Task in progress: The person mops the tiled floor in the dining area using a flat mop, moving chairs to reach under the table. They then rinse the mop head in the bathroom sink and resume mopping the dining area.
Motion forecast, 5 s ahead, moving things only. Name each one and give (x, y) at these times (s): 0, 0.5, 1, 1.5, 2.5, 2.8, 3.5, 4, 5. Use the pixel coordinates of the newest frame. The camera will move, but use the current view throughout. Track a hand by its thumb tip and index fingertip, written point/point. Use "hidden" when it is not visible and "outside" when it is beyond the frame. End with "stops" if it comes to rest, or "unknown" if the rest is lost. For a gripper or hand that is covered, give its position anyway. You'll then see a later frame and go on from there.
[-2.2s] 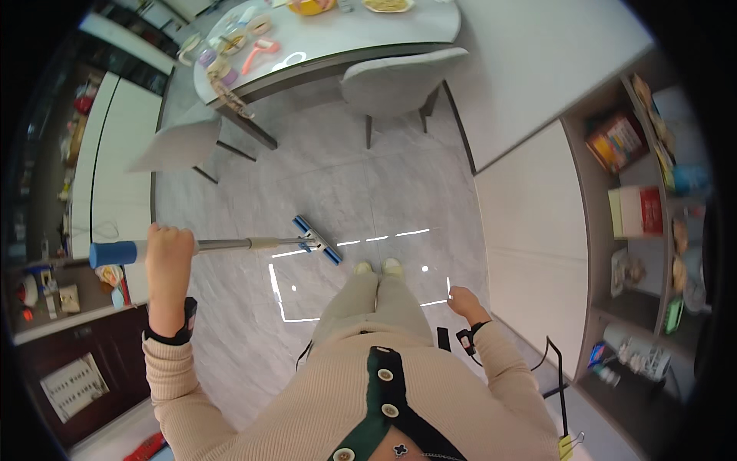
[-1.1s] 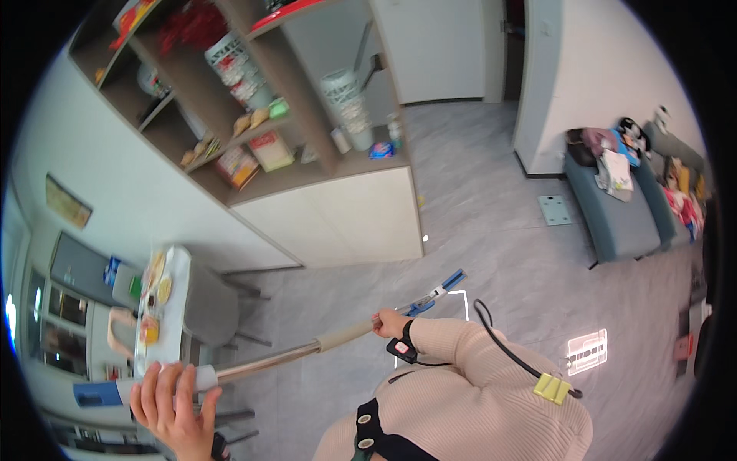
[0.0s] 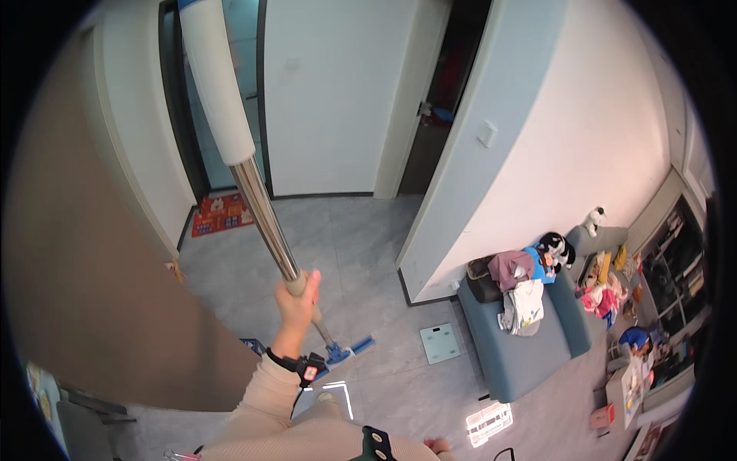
blue sponge mop with metal pole: (299, 288) (256, 188) (198, 202) (154, 255) (155, 166) (166, 151) (208, 127) (239, 113) (273, 83)
frosted glass door: (244, 81) (244, 81) (244, 81) (244, 81) (204, 87) (207, 89) (214, 93) (210, 98) (210, 98)
left hand: (316, 271)/(311, 288) (264, 177)/(263, 183) (199, 194)/(202, 201) (154, 245)/(157, 250) (158, 163)/(157, 165) (170, 148)/(169, 151) (213, 126)/(211, 128) (244, 112)/(241, 114) (277, 80)/(275, 83)
right hand: (435, 431)/(428, 430) (449, 356)/(444, 357) (335, 203)/(333, 207) (297, 205)/(295, 206) (248, 124)/(248, 127) (252, 123)/(252, 125) (250, 110)/(249, 112) (259, 116)/(258, 119) (278, 116)/(271, 119)

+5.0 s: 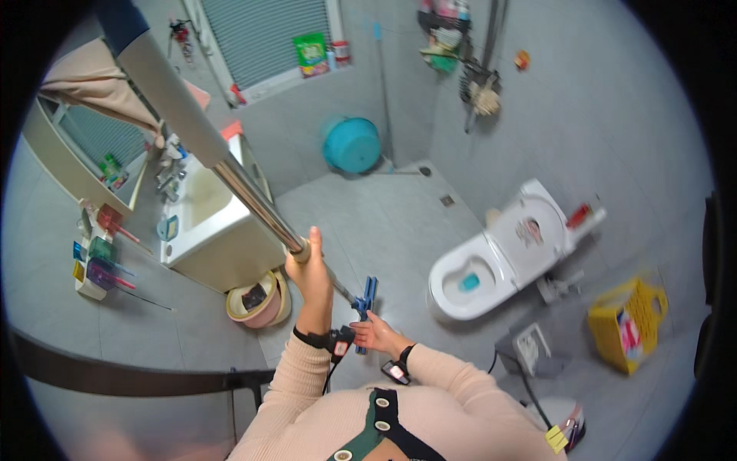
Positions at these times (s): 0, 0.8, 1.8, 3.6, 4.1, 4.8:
blue sponge mop with metal pole: (305, 254) (269, 146) (330, 92) (190, 104) (218, 124) (238, 87)
large pale pink towel: (94, 83) (94, 83) (97, 70) (157, 116) stops
left hand: (315, 228)/(316, 248) (214, 166)/(217, 158) (113, 61)/(110, 53) unknown
right hand: (367, 309)/(349, 323) (299, 138)/(303, 147) (323, 108)/(327, 110) (202, 97)/(202, 102) (213, 124)/(220, 124) (230, 134)/(238, 133)

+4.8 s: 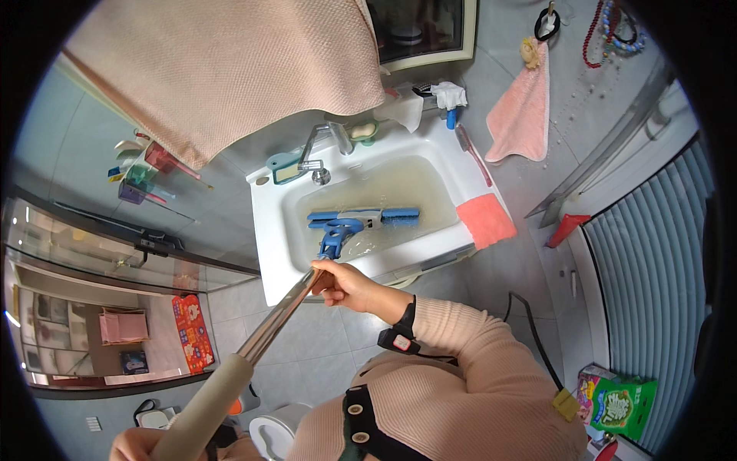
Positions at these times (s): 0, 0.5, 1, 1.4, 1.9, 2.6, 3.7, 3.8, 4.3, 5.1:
blue sponge mop with metal pole: (276, 320) (276, 356) (291, 341) (314, 346) (338, 359) (353, 364) (351, 381) (347, 378) (336, 359) (363, 383)
right hand: (317, 263)/(317, 281) (330, 244)/(343, 233) (331, 237)/(340, 243) (327, 246)/(337, 255) (330, 252)/(342, 261) (334, 253)/(346, 259) (322, 281)/(340, 285) (325, 270)/(341, 274) (337, 256)/(348, 260) (337, 336)/(353, 330)

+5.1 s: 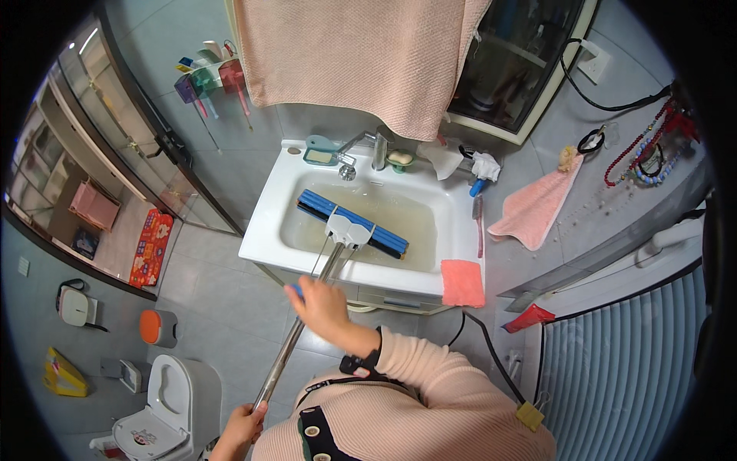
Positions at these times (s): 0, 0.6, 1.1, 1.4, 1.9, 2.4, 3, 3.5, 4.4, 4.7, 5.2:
blue sponge mop with metal pole: (286, 352) (270, 345) (268, 323) (271, 330) (274, 352) (268, 348) (257, 348) (263, 350) (261, 351) (257, 351) (263, 354)
left hand: (267, 402)/(261, 418) (247, 399)/(241, 418) (239, 358)/(229, 380) (243, 377)/(234, 399) (249, 403)/(243, 421) (238, 407)/(232, 427) (210, 404)/(208, 419) (217, 405)/(211, 410) (230, 408)/(213, 418) (228, 406)/(212, 415) (239, 411)/(232, 428)
right hand: (288, 290)/(305, 294) (306, 237)/(317, 251) (314, 238)/(322, 251) (315, 229)/(321, 243) (282, 299)/(299, 293) (297, 242)/(311, 252) (384, 231)/(380, 229) (379, 234)/(379, 232) (398, 230)/(399, 224) (355, 237)/(355, 237) (305, 248)/(316, 259)

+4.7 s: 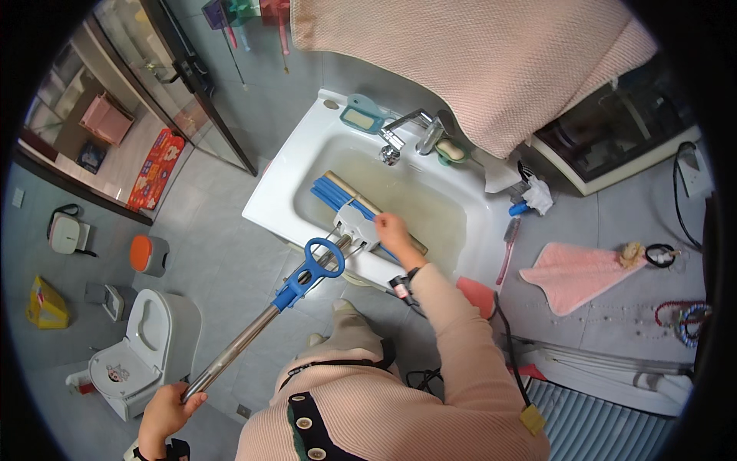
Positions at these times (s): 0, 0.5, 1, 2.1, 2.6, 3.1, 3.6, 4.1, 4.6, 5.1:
blue sponge mop with metal pole: (243, 341) (250, 348) (254, 361) (288, 354) (274, 368) (274, 336) (278, 336) (279, 339) (270, 335) (277, 344)
left hand: (206, 399)/(188, 403) (216, 401)/(207, 413) (237, 390)/(228, 403) (252, 404)/(250, 409) (241, 418)/(241, 417) (249, 377)/(246, 390) (254, 379)/(250, 393) (261, 373)/(252, 387) (251, 379)/(243, 394) (251, 389)/(250, 403)
right hand: (377, 221)/(377, 219) (320, 234)/(330, 247) (269, 318)/(284, 321) (443, 122)/(440, 123) (343, 249)/(347, 256) (315, 263)/(329, 271) (331, 222)/(335, 236) (293, 304)/(305, 312) (326, 246)/(328, 260) (349, 209)/(350, 220)

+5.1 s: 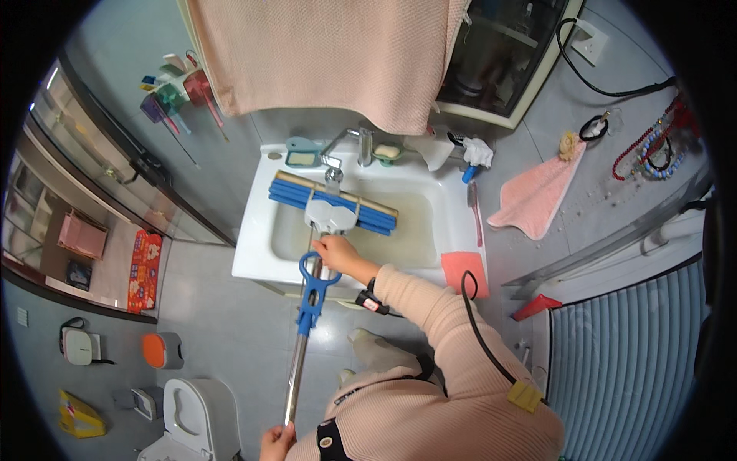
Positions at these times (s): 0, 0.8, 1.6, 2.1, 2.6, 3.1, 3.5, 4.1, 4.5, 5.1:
blue sponge mop with metal pole: (297, 369) (307, 376) (287, 385) (288, 387) (274, 385) (275, 366) (274, 373) (261, 384) (264, 380) (270, 382)
left hand: (289, 422)/(293, 437) (300, 429)/(305, 443) (291, 415)/(292, 430) (294, 425)/(293, 440) (274, 430)/(279, 447) (272, 408)/(277, 427) (275, 414)/(280, 432) (265, 425)/(272, 443) (264, 416)/(272, 434) (273, 416)/(278, 434)
right hand: (316, 231)/(322, 241) (330, 212)/(334, 217) (289, 363)/(304, 370) (317, 336)/(318, 349) (307, 263)/(307, 282) (305, 352)/(310, 365) (309, 341)/(316, 358) (288, 296)/(297, 310) (276, 363)/(286, 372) (277, 363)/(290, 374)

